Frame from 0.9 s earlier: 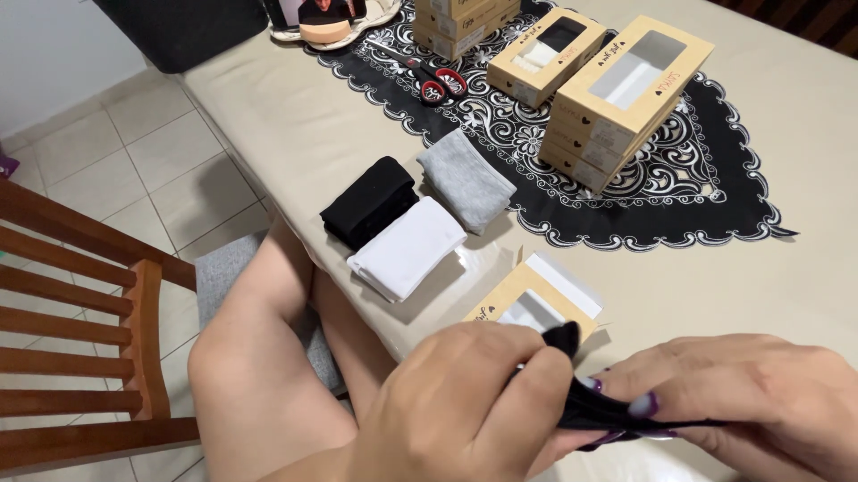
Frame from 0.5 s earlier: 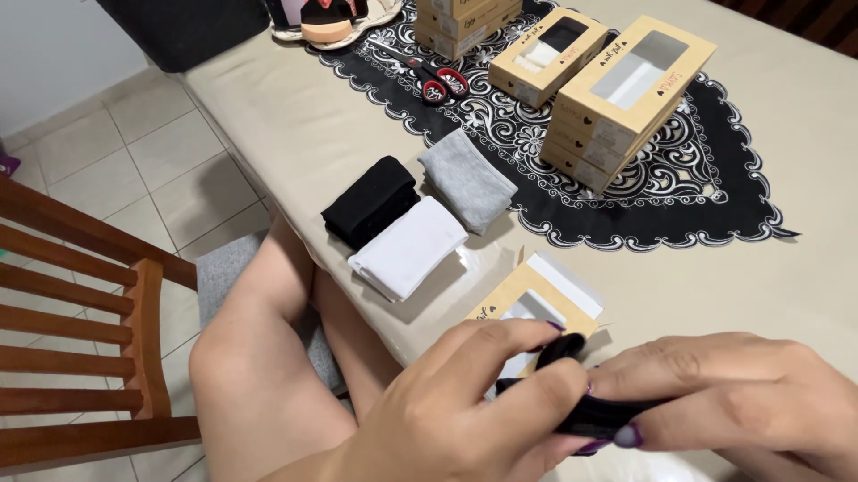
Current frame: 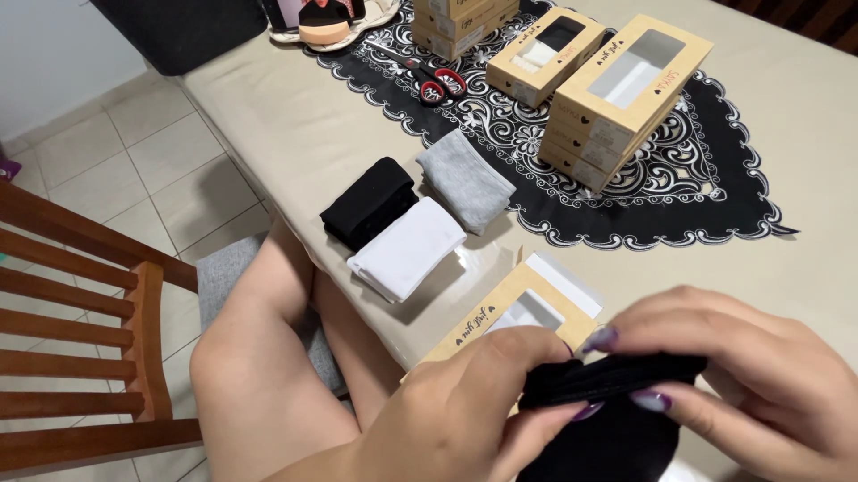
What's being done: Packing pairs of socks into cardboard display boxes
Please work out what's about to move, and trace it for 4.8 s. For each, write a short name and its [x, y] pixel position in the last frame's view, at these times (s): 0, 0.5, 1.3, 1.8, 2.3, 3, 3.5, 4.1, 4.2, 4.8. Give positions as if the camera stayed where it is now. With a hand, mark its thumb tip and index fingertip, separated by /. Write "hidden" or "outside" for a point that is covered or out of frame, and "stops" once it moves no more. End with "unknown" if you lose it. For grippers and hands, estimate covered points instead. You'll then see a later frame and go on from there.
black pair of socks: [610, 408] [628, 407] [662, 397] [647, 442] [607, 437] [616, 416] [590, 358] [550, 347] [550, 344] [616, 258]
tan cardboard sock box with window: [516, 319] [516, 319] [516, 319] [516, 319] [516, 319] [516, 319] [516, 319] [516, 319] [516, 319] [507, 362]
left hand: [575, 406]/[560, 347] [597, 411]/[558, 326] [563, 396]/[570, 368] outside/[618, 404] [603, 444]/[586, 457] [565, 386]/[564, 410] [567, 383]/[544, 353] [519, 328]/[495, 286] [515, 323]/[491, 280] [516, 454]/[482, 331]
right hand: [659, 400]/[606, 348] [644, 361]/[617, 353] [814, 391]/[742, 357] [770, 471]/[768, 470] outside [635, 395]/[611, 392] [606, 343]/[595, 327] [596, 359]/[602, 334] [607, 346]/[610, 347] [653, 279]/[636, 258]

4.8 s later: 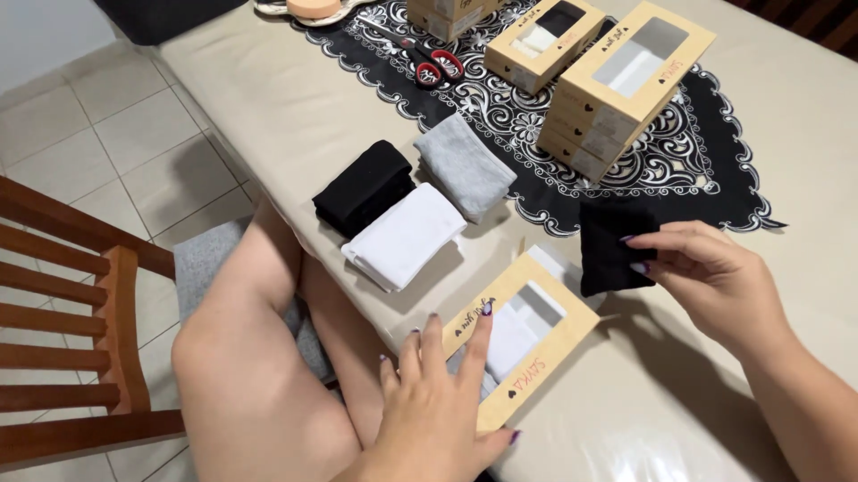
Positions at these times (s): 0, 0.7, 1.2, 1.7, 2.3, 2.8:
black pair of socks: [617, 245] [716, 278] [655, 321] [647, 320] [593, 320] [621, 351]
tan cardboard sock box with window: [507, 348] [608, 311] [616, 311] [630, 306] [592, 349] [633, 364]
left hand: [512, 439]/[481, 317] [547, 367]/[541, 325] [559, 363]/[542, 320] [586, 375]/[543, 313] [525, 369]/[523, 315] [564, 395]/[571, 344]
right hand: [653, 266]/[637, 245] [760, 323]/[738, 286] [736, 326]/[707, 291] [713, 340]/[704, 307] [708, 350]/[762, 288] [710, 383]/[696, 335]

